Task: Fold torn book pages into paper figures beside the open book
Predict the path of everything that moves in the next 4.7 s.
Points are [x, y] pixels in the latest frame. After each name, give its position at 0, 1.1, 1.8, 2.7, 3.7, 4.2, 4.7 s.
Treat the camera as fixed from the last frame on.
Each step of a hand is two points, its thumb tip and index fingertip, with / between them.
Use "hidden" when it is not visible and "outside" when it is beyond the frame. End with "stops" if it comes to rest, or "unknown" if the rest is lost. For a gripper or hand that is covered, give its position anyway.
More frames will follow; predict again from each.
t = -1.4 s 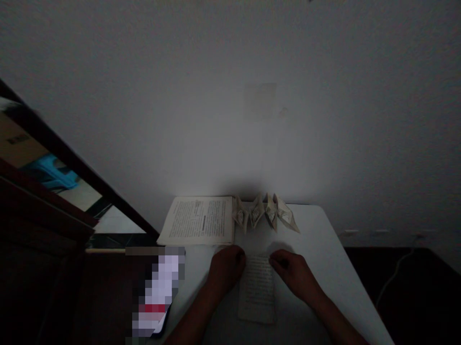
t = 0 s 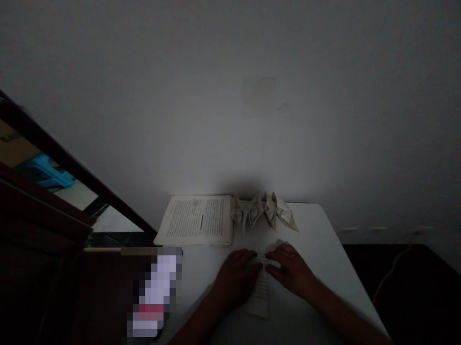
torn printed book page: [261, 286] [267, 288] [267, 285] [266, 284] [259, 274] [264, 282] [259, 266]
left hand: [254, 277]/[262, 268] [265, 292]/[271, 275] [265, 289]/[267, 269] [262, 286]/[263, 263] [259, 285]/[262, 263] [265, 326]/[267, 277] [246, 280]/[253, 264]
right hand: [269, 269]/[265, 260] [275, 317]/[267, 260] [276, 319]/[267, 260] [274, 321]/[257, 256] [267, 261]/[263, 256] [277, 251]/[275, 249] [277, 255]/[272, 250]

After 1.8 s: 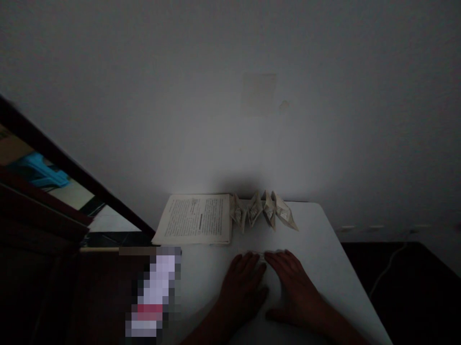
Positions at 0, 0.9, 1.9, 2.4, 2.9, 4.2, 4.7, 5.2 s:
torn printed book page: [267, 285] [266, 283] [259, 274] [264, 281] [259, 265] [262, 273] [263, 275] [260, 267]
left hand: [265, 288]/[267, 268] [262, 285]/[263, 262] [259, 284]/[262, 262] [265, 326]/[267, 276] [246, 279]/[253, 264] [257, 300]/[247, 256] [265, 315]/[252, 256] [238, 266]/[239, 261]
right hand: [276, 318]/[267, 259] [274, 320]/[257, 255] [267, 260]/[263, 255] [277, 251]/[275, 248] [277, 254]/[272, 249] [277, 260]/[273, 253] [270, 259]/[264, 252] [272, 262]/[268, 243]

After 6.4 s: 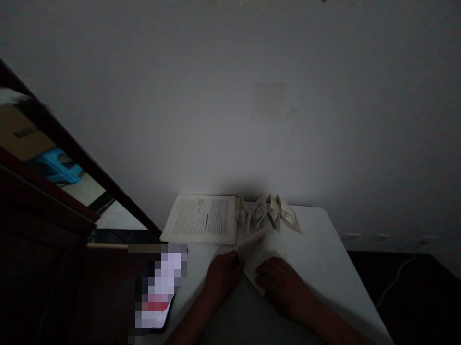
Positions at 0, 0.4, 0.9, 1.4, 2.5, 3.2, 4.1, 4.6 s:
torn printed book page: [257, 261] [263, 265] [262, 262] [263, 261] [265, 260] [268, 256] stops
left hand: [241, 262]/[241, 264] [241, 277]/[247, 277] [241, 279]/[247, 268] [242, 273]/[247, 267] [256, 294]/[264, 274] [262, 289]/[265, 267] [265, 291]/[262, 266] [273, 291]/[271, 267]
right hand: [265, 289]/[256, 284] [261, 294]/[252, 285] [262, 292]/[255, 287] [269, 274]/[272, 288] [274, 264]/[274, 272] [278, 259]/[279, 267] stops

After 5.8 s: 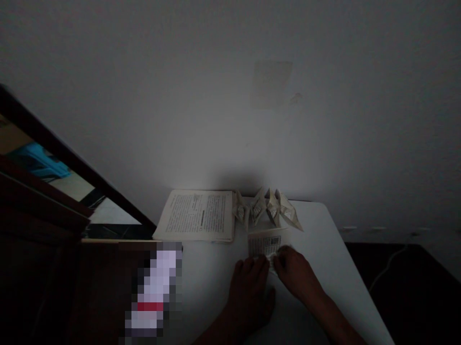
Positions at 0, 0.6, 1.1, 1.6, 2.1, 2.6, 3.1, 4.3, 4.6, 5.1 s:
torn printed book page: [266, 251] [266, 252] [266, 252] [266, 253] [265, 254] [264, 249] [264, 251] [270, 259] [269, 260] [266, 256]
left hand: [273, 292]/[271, 264] [259, 289]/[257, 265] [260, 282]/[259, 263] [256, 283]/[253, 262] stops
right hand: [276, 257]/[276, 264] [277, 257]/[277, 265] [277, 257]/[278, 264] [277, 258]/[277, 265] [275, 260]/[275, 255] [259, 276]/[252, 266] [260, 277]/[261, 274] [289, 300]/[286, 302] [289, 298]/[292, 308] [271, 271]/[268, 261]

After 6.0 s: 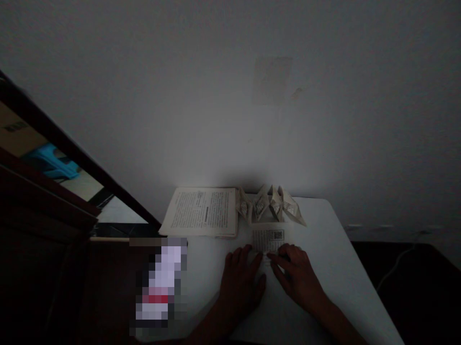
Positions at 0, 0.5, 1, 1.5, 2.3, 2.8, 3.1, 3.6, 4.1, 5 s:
torn printed book page: [268, 249] [269, 249] [268, 250] [270, 255] [273, 253] [276, 272] [272, 280] [268, 280] [265, 277] [263, 256]
left hand: [263, 277]/[263, 255] [262, 277]/[260, 255] [250, 257]/[253, 254] [249, 251]/[252, 252] [248, 254]/[247, 249] [244, 257]/[250, 256] [243, 267]/[250, 265] [247, 280]/[254, 269] [244, 292]/[253, 269] [243, 265]/[242, 264]
right hand: [276, 265]/[268, 255] [277, 264]/[271, 254] [277, 266]/[272, 259] [285, 263]/[281, 258] [290, 249]/[296, 253] [293, 261]/[290, 253] [291, 271]/[286, 264] [299, 279]/[280, 269] [294, 282]/[276, 269] [281, 268]/[279, 264]

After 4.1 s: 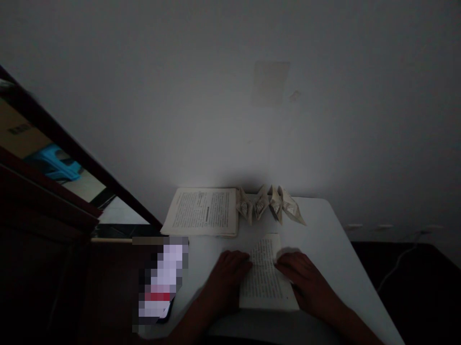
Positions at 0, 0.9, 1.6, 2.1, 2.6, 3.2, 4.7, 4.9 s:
torn printed book page: [265, 275] [263, 254] [261, 251] [260, 251] [258, 248] [258, 251] [254, 251] [253, 250]
left hand: [245, 290]/[254, 267] [244, 263]/[242, 263] [245, 260]/[241, 261] [245, 260]/[241, 261] [246, 260]/[241, 260] [246, 259]/[241, 261] [239, 262]/[237, 260] [236, 260]/[235, 259]
right hand: [294, 280]/[276, 267] [281, 267]/[279, 262] [279, 260]/[279, 258] [279, 258]/[284, 260] [253, 260]/[261, 265] [265, 262]/[272, 266] stops

